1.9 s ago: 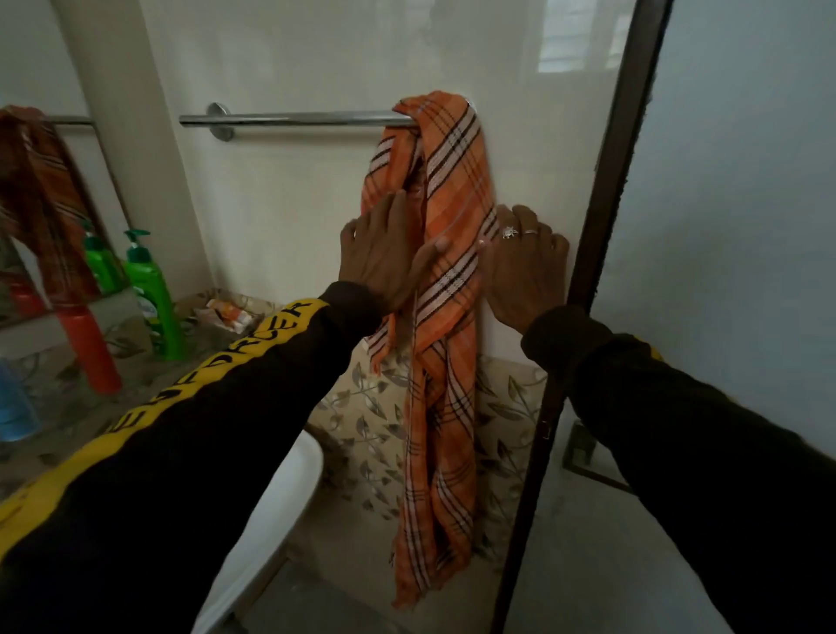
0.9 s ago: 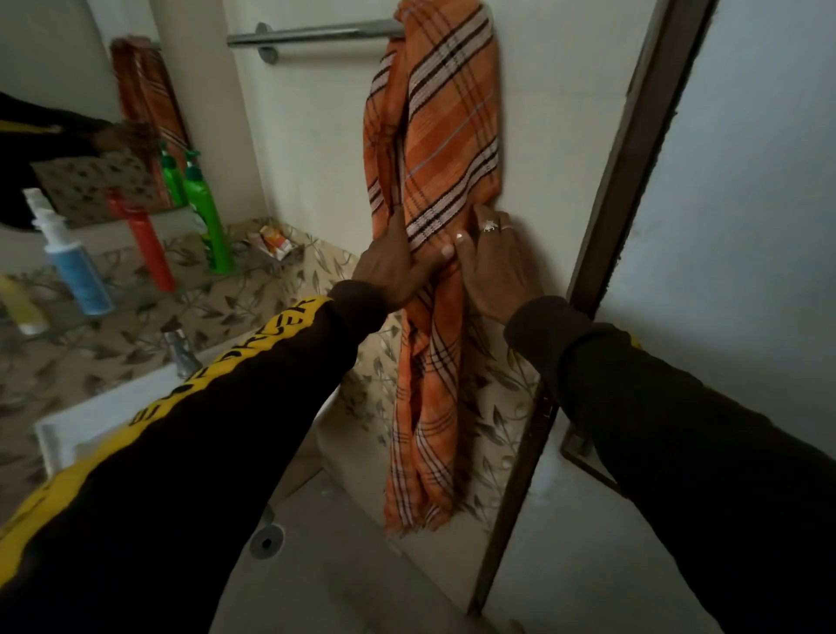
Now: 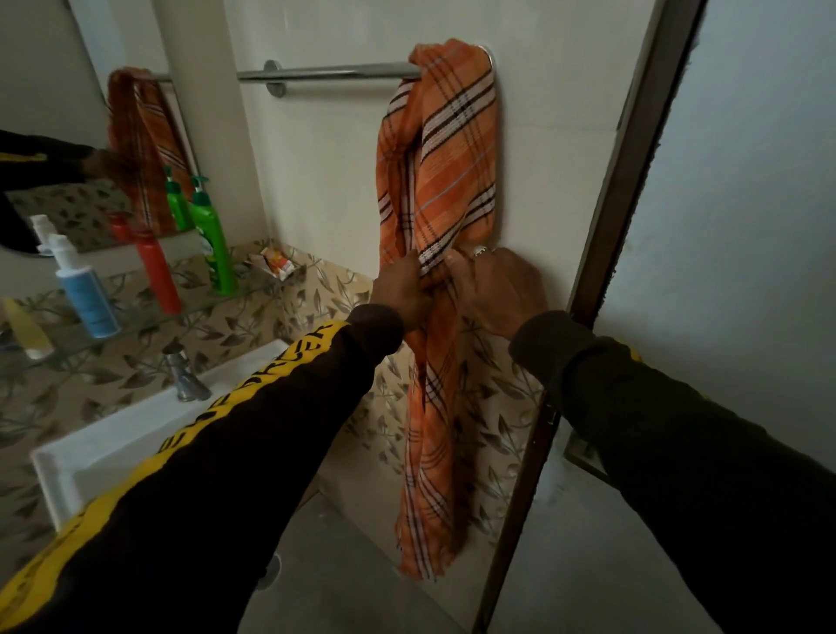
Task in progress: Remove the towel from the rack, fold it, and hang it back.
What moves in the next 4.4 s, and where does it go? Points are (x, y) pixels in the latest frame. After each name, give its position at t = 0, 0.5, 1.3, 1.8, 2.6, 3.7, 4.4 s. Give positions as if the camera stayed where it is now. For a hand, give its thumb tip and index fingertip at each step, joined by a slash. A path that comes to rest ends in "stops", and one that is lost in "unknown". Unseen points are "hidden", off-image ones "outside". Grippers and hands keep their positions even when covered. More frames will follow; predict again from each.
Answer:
orange plaid towel: (438, 294) (443, 295) (440, 289) (441, 301) (448, 299) (442, 298) (450, 334)
left hand: (439, 282)/(435, 258) (457, 254)/(436, 229) (459, 212)/(434, 188) (447, 258)/(434, 262) (465, 223)/(450, 217) (446, 211)/(439, 205) (451, 323)/(447, 316)
right hand: (452, 252)/(461, 260) (461, 209)/(473, 211) (460, 190)/(458, 187) (452, 220)/(461, 209) (470, 200)/(476, 191) (466, 193)/(466, 182) (437, 228)/(462, 227)

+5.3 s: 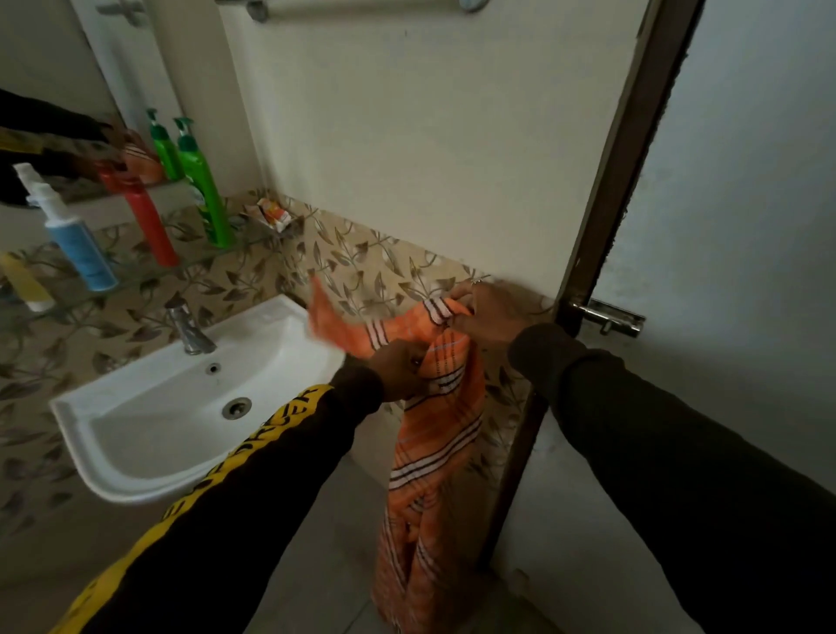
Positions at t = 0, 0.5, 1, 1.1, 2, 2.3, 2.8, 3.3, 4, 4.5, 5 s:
orange plaid towel: (434, 438) (428, 451) (402, 418) (391, 408) (315, 389) (282, 382) (292, 357) (318, 319) (316, 293) (308, 299) (306, 328)
left hand: (437, 389)/(430, 375) (423, 370)/(419, 365) (379, 278)/(384, 279) (368, 265)/(372, 264) (246, 228)/(234, 226) (225, 240)/(223, 243) (243, 231)/(247, 271) (282, 184)/(270, 208) (310, 243)/(269, 220) (171, 204)/(178, 196) (158, 161)/(175, 161)
right hand: (449, 322)/(445, 301) (439, 321)/(442, 304) (403, 289)/(423, 324) (399, 285)/(416, 315) (342, 216)/(334, 219) (281, 158)/(267, 154) (286, 103)/(270, 98) (286, 72)/(273, 72) (307, 82)/(330, 54) (337, 139)/(330, 106) (374, 167)/(374, 163)

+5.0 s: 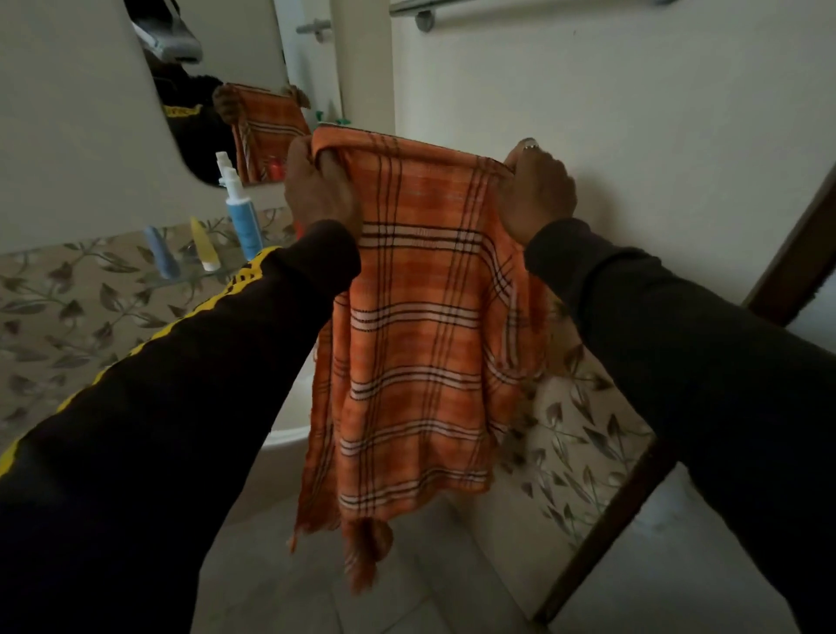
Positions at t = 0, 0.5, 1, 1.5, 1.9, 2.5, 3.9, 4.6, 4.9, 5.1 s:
orange plaid towel: (411, 327) (408, 331) (425, 350) (424, 378) (440, 346) (443, 329) (430, 367) (439, 317) (426, 349) (419, 369)
left hand: (317, 153)/(330, 154) (256, 153)/(268, 157) (344, 174)/(356, 184) (412, 200)/(401, 223) (402, 258)/(399, 268) (419, 279)/(399, 283) (433, 248)/(409, 244) (341, 321)/(345, 320) (358, 286)/(366, 294) (400, 237)/(399, 256)
right hand: (512, 173)/(513, 169) (535, 209)/(536, 209) (472, 199)/(476, 197) (418, 219)/(422, 227) (456, 166)/(453, 180) (515, 136)/(507, 151) (435, 234)/(446, 224) (499, 160)/(510, 164) (456, 199)/(465, 198) (428, 252)/(445, 250)

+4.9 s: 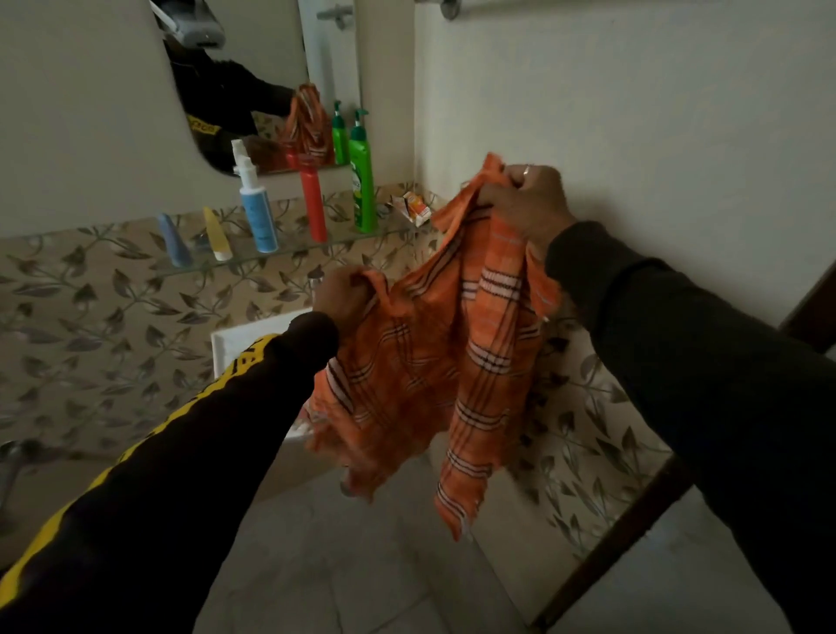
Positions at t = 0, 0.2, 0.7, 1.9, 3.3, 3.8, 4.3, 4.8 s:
orange plaid towel: (438, 353) (429, 374) (427, 403) (475, 374) (449, 426) (455, 418) (425, 400) (422, 398)
left hand: (370, 284)/(378, 292) (416, 235)/(413, 255) (434, 240)/(423, 252) (365, 285)/(370, 297) (433, 280)/(439, 288) (418, 274)/(426, 288) (386, 274)/(392, 285) (391, 270)/(400, 281)
right hand: (477, 198)/(486, 197) (445, 253)/(463, 250) (436, 258)/(443, 248) (542, 213)/(542, 228) (450, 291)/(442, 267) (469, 310)/(457, 290) (475, 276)/(478, 279) (456, 234)/(454, 240)

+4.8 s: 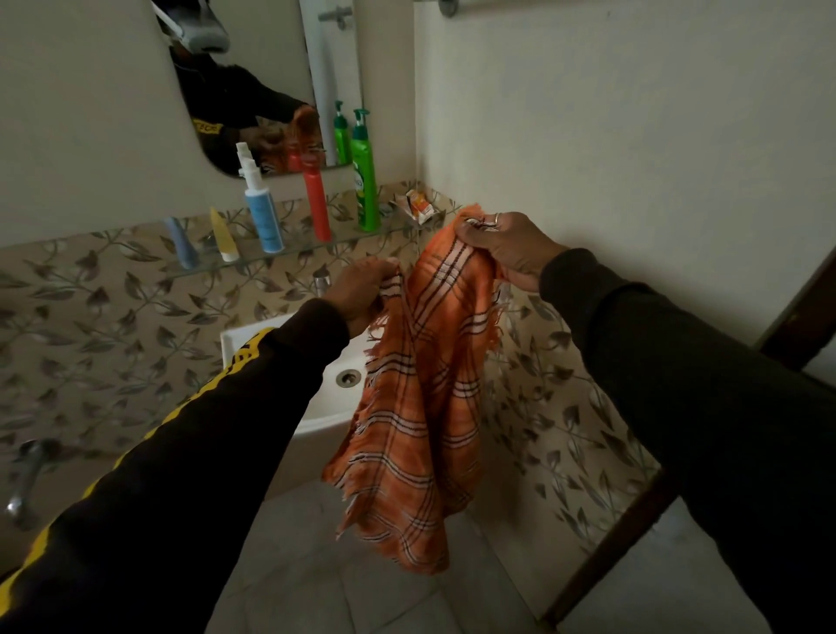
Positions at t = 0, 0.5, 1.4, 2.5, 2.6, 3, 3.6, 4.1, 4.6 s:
orange plaid towel: (425, 392) (458, 398) (437, 413) (457, 408) (455, 408) (440, 387) (447, 381) (453, 369) (453, 373)
left hand: (393, 266)/(401, 277) (426, 246)/(431, 252) (420, 267)/(428, 268) (448, 265)/(451, 266) (450, 263)/(452, 263) (443, 293)/(433, 282) (440, 343)/(434, 325) (422, 337)/(422, 337) (418, 335)/(414, 340)
right hand: (456, 230)/(454, 236) (453, 248)/(452, 241) (464, 270)/(465, 268) (444, 280)/(450, 273) (456, 269)/(452, 268) (460, 234)/(454, 231) (457, 206)/(452, 208) (469, 190)/(464, 197) (485, 194)/(475, 196)

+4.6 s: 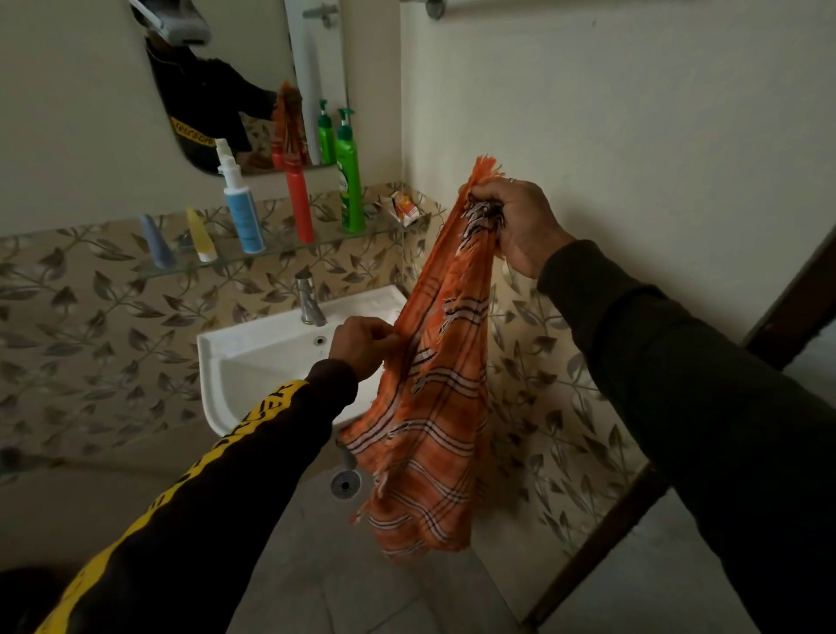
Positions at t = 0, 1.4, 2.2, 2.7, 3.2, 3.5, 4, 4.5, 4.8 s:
orange plaid towel: (438, 379) (425, 349) (456, 404) (440, 405) (447, 357) (450, 354) (452, 368) (421, 389) (415, 388)
left hand: (402, 340)/(398, 344) (340, 235)/(351, 230) (415, 269)/(427, 264) (423, 290)/(418, 277) (379, 317)/(370, 301) (380, 315)/(396, 315) (418, 337)/(411, 348) (347, 316)/(330, 295) (341, 305)/(336, 299)
right hand: (471, 198)/(461, 200) (533, 204)/(524, 204) (412, 281)/(440, 269) (432, 266)/(449, 268) (463, 210)/(463, 210) (461, 202)/(462, 199) (468, 203)/(470, 198) (484, 254)/(491, 237) (485, 268)/(492, 247)

